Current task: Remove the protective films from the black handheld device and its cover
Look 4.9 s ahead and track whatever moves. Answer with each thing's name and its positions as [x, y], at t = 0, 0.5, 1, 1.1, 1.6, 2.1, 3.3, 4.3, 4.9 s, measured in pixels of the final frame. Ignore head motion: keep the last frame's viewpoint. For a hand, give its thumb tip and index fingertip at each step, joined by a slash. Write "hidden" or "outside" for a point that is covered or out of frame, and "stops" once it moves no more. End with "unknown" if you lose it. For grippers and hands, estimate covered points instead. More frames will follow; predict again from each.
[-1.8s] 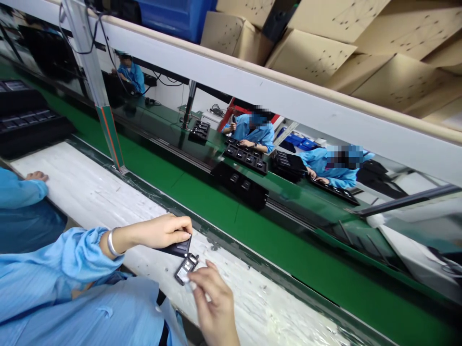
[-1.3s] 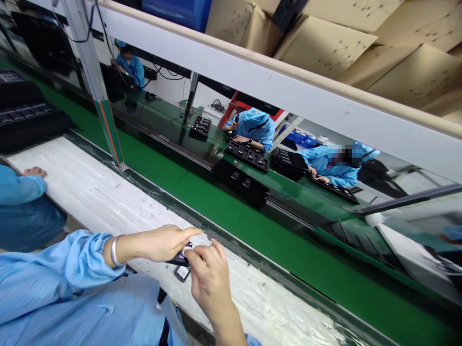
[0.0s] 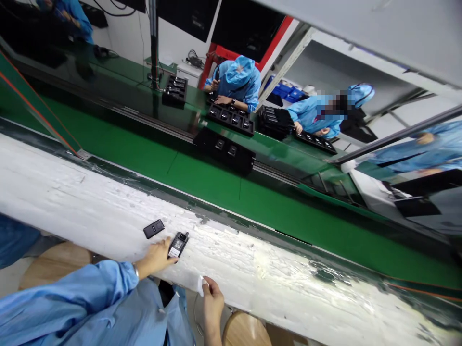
black handheld device with antenna: [178, 246] [180, 250] [171, 316] [171, 332] hidden hidden hidden hidden hidden
small white wipe: [202, 285] [200, 295] [201, 287] [204, 286] [234, 335] [154, 297] [115, 312] [137, 268] [132, 271]
left hand: [175, 256]/[171, 238] [175, 259]/[177, 246] [171, 278]/[181, 264] [175, 275]/[182, 258] [156, 278]/[170, 273] [139, 242]/[152, 241] [90, 198]/[107, 206] [100, 205]/[109, 212] [92, 194]/[104, 203]
right hand: [206, 282]/[204, 278] [205, 291]/[203, 286] [206, 288]/[203, 277] [209, 291]/[207, 277] [239, 344]/[241, 331] [170, 309]/[155, 297] [129, 321]/[114, 309] [141, 274]/[133, 264] [147, 272]/[139, 264]

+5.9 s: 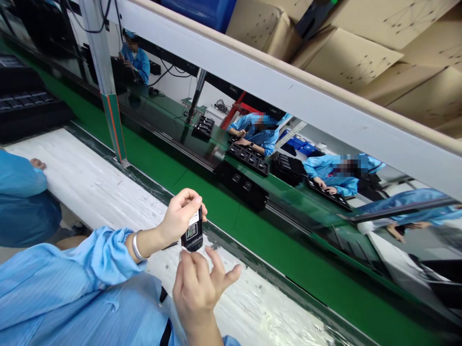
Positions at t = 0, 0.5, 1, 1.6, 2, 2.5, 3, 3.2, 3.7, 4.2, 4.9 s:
black handheld device with antenna: [192, 229] [194, 231] [196, 221] [190, 209] [196, 209] [203, 225] [215, 240] [220, 250] [228, 278] [229, 287] [214, 270]
black back cover: [170, 245] [170, 245] [170, 245] [170, 245] [170, 245] [170, 245] [170, 245] [170, 245] [177, 235] [178, 234] [212, 273]
small white wipe: [183, 252] [204, 241] [207, 262] [209, 275] hidden hidden hidden hidden hidden hidden hidden
left hand: [203, 197]/[198, 202] [206, 199]/[201, 204] [203, 188]/[197, 193] [186, 173]/[183, 180] [186, 179]/[186, 183] [193, 193]/[194, 195] [210, 221]/[211, 220] [210, 240]/[212, 239] [177, 242]/[174, 232] [175, 240]/[176, 234] [204, 276]/[214, 258]
right hand: [188, 261]/[181, 256] [207, 243]/[203, 240] [184, 260]/[176, 251] [209, 282]/[211, 271] [182, 252]/[195, 234] [197, 245]/[211, 224] [225, 259]/[224, 234] [237, 264]/[225, 243] [252, 286]/[231, 259] [254, 297]/[233, 269] [234, 284]/[219, 257]

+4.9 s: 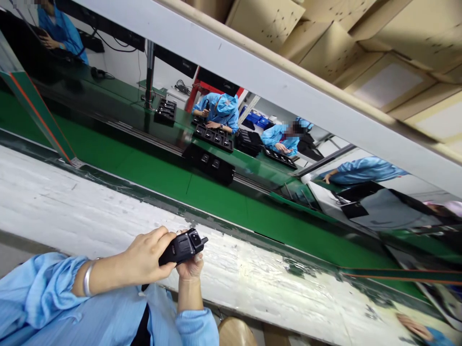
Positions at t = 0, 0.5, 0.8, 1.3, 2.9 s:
black handheld device with antenna: [180, 248] [180, 248] [181, 247] [183, 248] [182, 230]
black back cover: [174, 251] [173, 251] [175, 249] [177, 250] [178, 232]
left hand: [169, 257]/[177, 237] [167, 261]/[175, 240] [169, 259]/[175, 236] [170, 264]/[176, 235] [174, 232]/[174, 227]
right hand: [198, 254]/[186, 235] [194, 259]/[185, 233] [196, 260]/[188, 232] [199, 262]/[188, 232] [201, 233]/[187, 217]

